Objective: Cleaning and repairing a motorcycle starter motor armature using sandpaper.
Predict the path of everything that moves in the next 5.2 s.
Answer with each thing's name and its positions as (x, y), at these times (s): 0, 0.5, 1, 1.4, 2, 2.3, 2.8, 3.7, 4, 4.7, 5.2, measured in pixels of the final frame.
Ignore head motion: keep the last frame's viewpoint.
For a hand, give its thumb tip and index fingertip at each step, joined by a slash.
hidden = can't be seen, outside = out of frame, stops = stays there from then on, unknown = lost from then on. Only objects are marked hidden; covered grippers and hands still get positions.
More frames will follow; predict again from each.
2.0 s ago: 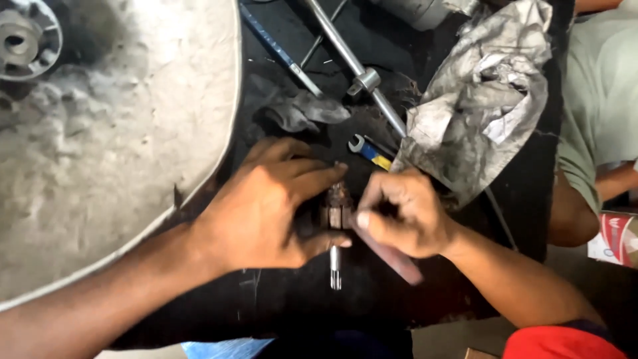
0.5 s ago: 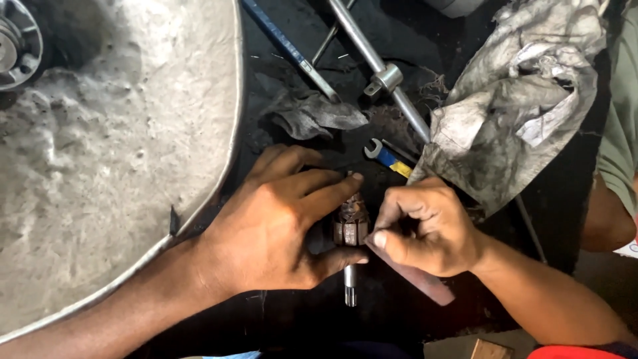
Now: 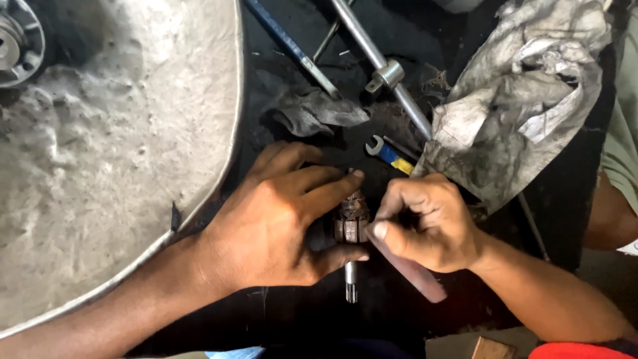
reddish-brown sandpaper strip: (411, 269) (407, 263) (411, 273) (411, 283) (410, 279) (402, 272) (410, 281) (412, 282) (404, 276) (409, 284) (420, 253)
left hand: (356, 259)/(357, 177) (356, 266)/(353, 181) (357, 265)/(357, 181) (352, 264)/(355, 180) (354, 265)/(355, 180) (354, 265)/(354, 181) (354, 262)/(357, 180) (351, 260)/(354, 180) (352, 260)/(353, 180) (352, 261)/(355, 178) (332, 263)/(350, 179)
right hand: (385, 234)/(393, 236) (382, 226)/(390, 228) (386, 229)/(395, 231) (381, 247)/(389, 246) (379, 236)/(388, 239) (378, 232)/(386, 234) (380, 236)/(391, 239) (377, 244)/(389, 247) (376, 236)/(386, 238) (378, 232)/(392, 234) (409, 217)/(420, 220)

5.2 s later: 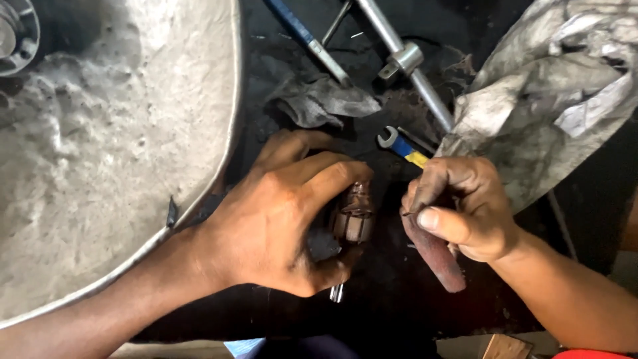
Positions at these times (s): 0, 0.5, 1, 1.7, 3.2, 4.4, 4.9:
starter motor armature: (352, 226) (348, 224) (348, 223) (349, 225) (351, 221) (341, 228) (351, 250)
reddish-brown sandpaper strip: (435, 251) (404, 262) (407, 278) (407, 269) (417, 276) (408, 280) (424, 264)
left hand: (341, 258)/(360, 171) (341, 255)/(356, 174) (341, 258)/(350, 183) (341, 259)/(354, 185) (347, 256)/(355, 178) (340, 272)/(355, 204) (352, 308)/(366, 226)
right hand: (424, 213)/(436, 216) (387, 218)/(395, 226) (380, 229)/(391, 233) (383, 232)/(393, 235) (385, 223)/(391, 226) (375, 247)/(380, 240) (393, 230)/(396, 233)

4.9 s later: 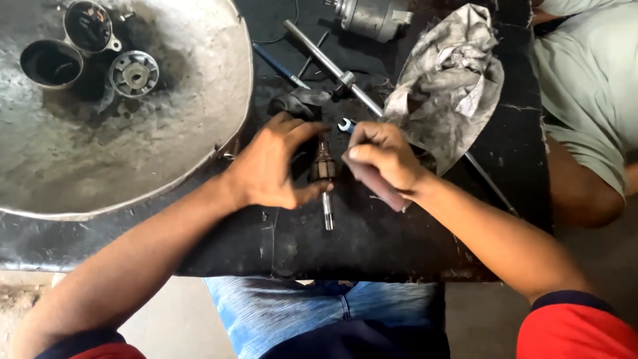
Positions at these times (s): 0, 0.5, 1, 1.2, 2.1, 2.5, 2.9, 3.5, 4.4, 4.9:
starter motor armature: (324, 171) (321, 190) stops
reddish-brown sandpaper strip: (375, 182) (378, 193) (403, 145) (382, 188) (359, 216) stops
left hand: (322, 192)/(324, 134) outside outside outside (319, 211)/(318, 155) (318, 212)/(318, 158) (318, 211)/(320, 157) (321, 209)/(320, 157) stops
right hand: (350, 157)/(354, 163) (360, 158)/(359, 162) (371, 146)/(367, 148) (370, 145)/(368, 148) (342, 187)/(347, 190) (336, 190)/(342, 193) (338, 190)/(347, 194) stops

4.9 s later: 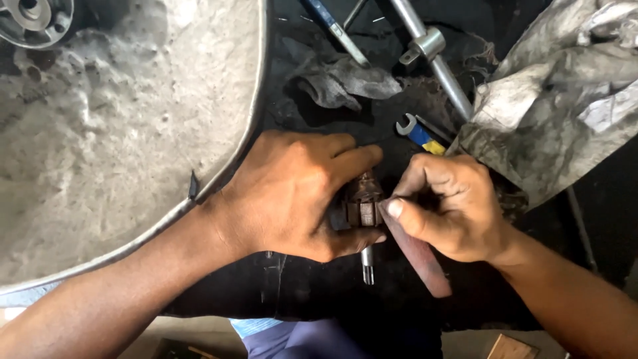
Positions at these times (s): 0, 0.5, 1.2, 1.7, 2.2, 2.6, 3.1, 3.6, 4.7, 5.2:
starter motor armature: (365, 212) (364, 212) (365, 212) (365, 211) (365, 210) (363, 208) (361, 210) (347, 203) (337, 200) (334, 201)
reddish-brown sandpaper strip: (416, 251) (415, 252) (422, 261) (429, 257) (428, 248) (423, 258) (422, 256) (418, 232) (429, 194) (425, 194)
left hand: (371, 237)/(368, 149) (368, 238)/(368, 149) (368, 239)/(367, 150) (367, 237)/(369, 149) (368, 239)/(370, 150) (356, 236)/(381, 148) (349, 237)/(376, 151) (337, 235)/(355, 146) stops
right hand: (394, 210)/(409, 214) (393, 215)/(406, 218) (399, 213)/(408, 216) (398, 214)/(408, 218) (402, 214)/(410, 218) (393, 210)/(405, 212) (396, 204)/(409, 209) (407, 197)/(405, 204) (443, 171)/(409, 178) (435, 189)/(421, 188)

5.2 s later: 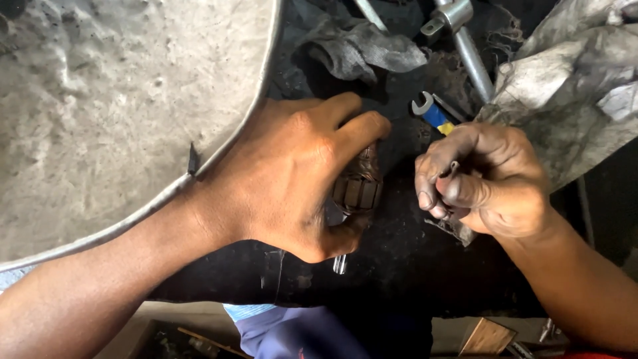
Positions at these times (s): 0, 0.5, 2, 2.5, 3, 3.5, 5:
starter motor armature: (356, 192) (363, 187) (379, 187) (376, 196) stops
reddish-brown sandpaper strip: (447, 187) (415, 211) (427, 217) (436, 222) (427, 232) (431, 234) (428, 238)
left hand: (344, 227)/(370, 132) (355, 213)/(373, 125) (384, 222)/(395, 122) (379, 217)/(396, 125) (379, 224)/(384, 134) stops
right hand: (459, 183)/(443, 181) (422, 190)/(418, 194) (410, 181)/(411, 181) (417, 180)/(417, 183) (411, 192)/(414, 193) (408, 193)/(414, 194) (410, 197)/(413, 198)

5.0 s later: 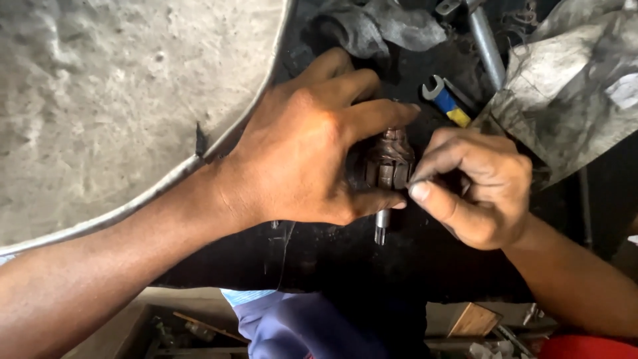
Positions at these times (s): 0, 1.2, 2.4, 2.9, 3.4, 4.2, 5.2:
right hand: (422, 178)/(425, 179) (424, 174)/(426, 178) (424, 172)/(426, 179) (423, 171)/(426, 177) (422, 179)/(425, 185) (422, 172)/(425, 177) (416, 163)/(423, 168)

